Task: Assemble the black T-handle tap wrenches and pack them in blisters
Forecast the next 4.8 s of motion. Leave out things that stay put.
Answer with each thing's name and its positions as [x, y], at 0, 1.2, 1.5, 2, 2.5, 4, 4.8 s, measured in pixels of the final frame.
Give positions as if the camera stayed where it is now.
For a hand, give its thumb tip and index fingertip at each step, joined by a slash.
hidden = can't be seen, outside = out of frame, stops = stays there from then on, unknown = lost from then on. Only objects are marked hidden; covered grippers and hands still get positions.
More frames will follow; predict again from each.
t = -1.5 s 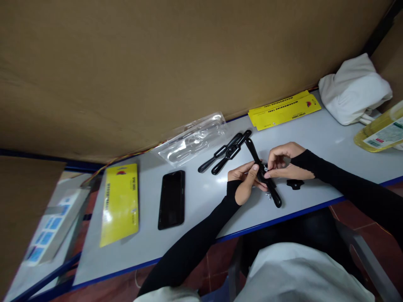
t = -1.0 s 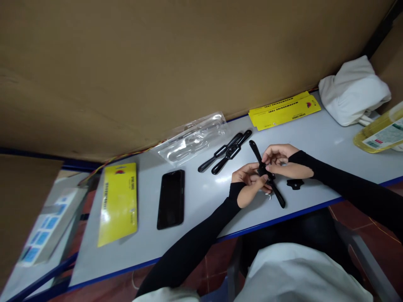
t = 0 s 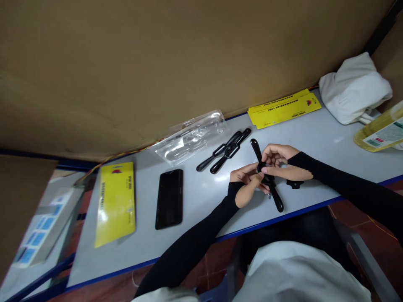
left hand: [268, 171]/[266, 166] [269, 170]/[260, 168] [267, 167]/[259, 170] [264, 164]/[259, 168] [267, 168]/[260, 171] [264, 167]/[266, 167] [263, 168]/[266, 171]
right hand: [262, 173]/[264, 162] [266, 168]/[261, 161] [264, 178]/[259, 164] [263, 169]/[260, 161] [264, 179]/[260, 166] [260, 177]/[257, 166] [261, 171]/[254, 167]

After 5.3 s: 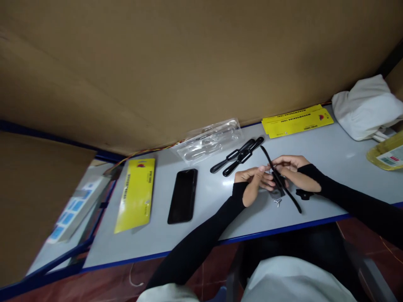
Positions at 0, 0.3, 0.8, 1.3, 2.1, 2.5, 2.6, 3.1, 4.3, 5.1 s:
black two-handled wrench: [279, 179] [291, 171] [287, 163] [287, 149] [266, 172] [264, 180] [264, 184] [262, 194] [262, 199] [260, 199]
clear plastic blister: [211, 143] [211, 141] [209, 136] [226, 148] [265, 175] [266, 188] [264, 191] [256, 203] [256, 209] [256, 213]
yellow backing card: [298, 122] [298, 122] [298, 122] [298, 122] [298, 122] [298, 122] [292, 124] [325, 94] [312, 121] [281, 154]
left hand: [264, 163]/[270, 170] [213, 146]/[206, 137] [202, 146]/[201, 144] unknown
right hand: [274, 167]/[271, 167] [276, 159]/[277, 166] [281, 162]/[276, 154] [276, 153]/[277, 139] [272, 167]/[268, 167] [298, 122]/[321, 117] [304, 117]/[327, 115] [354, 76]/[354, 79] [332, 95]/[354, 69] [297, 123]/[307, 102]

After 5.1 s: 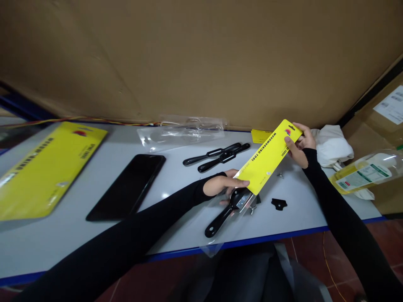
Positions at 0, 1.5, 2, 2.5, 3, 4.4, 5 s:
yellow backing card: [268, 157] [200, 163] [49, 174] [63, 177] stops
black two-handled wrench: [227, 156] [227, 156] [227, 156] [227, 156] [235, 155] [249, 178] [249, 157]
silver metal blade plate: [250, 177] [250, 177] [250, 177] [250, 177] [250, 177] [253, 167] [253, 155]
left hand: [250, 182]/[258, 190] [212, 159]/[217, 152] [80, 162]/[58, 159] [195, 152]/[189, 145] [226, 158]/[225, 153] [242, 183]/[247, 169] [255, 161]/[253, 166]

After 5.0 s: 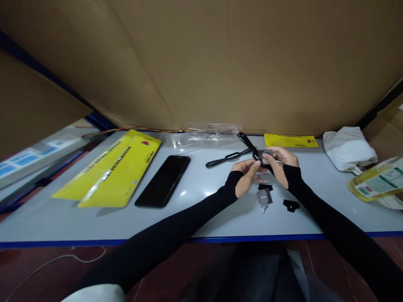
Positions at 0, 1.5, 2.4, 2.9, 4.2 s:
black two-handled wrench: [258, 156] [257, 170] [250, 169] [254, 172] [258, 174]
silver metal blade plate: [265, 157] [259, 168] [252, 167] [255, 170] hidden
small black cap plate: [265, 187] [265, 187] [264, 187] [268, 166] [263, 171]
left hand: [266, 162]/[264, 167] [264, 166]/[258, 168] [253, 165]/[249, 166] [258, 168]/[254, 170] [268, 175]/[261, 174]
right hand: [263, 154]/[263, 150] [260, 165]/[255, 160] [269, 188]/[264, 186] [270, 164]/[265, 163] [261, 170]/[262, 167]

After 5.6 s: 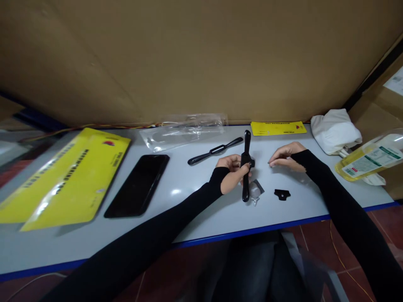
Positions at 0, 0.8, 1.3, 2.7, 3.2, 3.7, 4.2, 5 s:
small silver thumb screw: [271, 165] [254, 167] stops
right hand: [267, 164]/[269, 164] [249, 163]/[256, 167] [252, 163]/[259, 169] [249, 165]/[263, 172] [250, 164]/[265, 169] [253, 164]/[264, 171] [255, 162]/[265, 169] [256, 163]/[261, 170]

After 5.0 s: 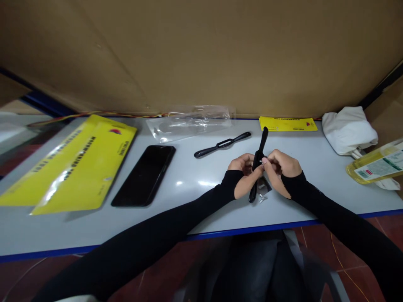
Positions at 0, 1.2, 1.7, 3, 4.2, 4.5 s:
black two-handled wrench: [258, 164] [262, 170] [263, 169] [265, 169] [261, 164] [261, 163]
small black cap plate: [261, 160] [265, 166] [266, 167] [267, 167] [263, 162] [263, 161]
small silver thumb screw: [262, 162] [268, 168] [268, 169] [269, 171] [265, 164] [266, 165]
left hand: [271, 168]/[261, 165] [274, 177]/[264, 173] [274, 179]/[264, 173] [272, 178]/[265, 173] [268, 172]/[263, 169] [268, 171]/[263, 168]
right hand: [265, 160]/[270, 167] [267, 172]/[268, 170] [268, 171]/[276, 173] [266, 176]/[272, 161] [259, 166]/[270, 143] [261, 165]/[270, 147]

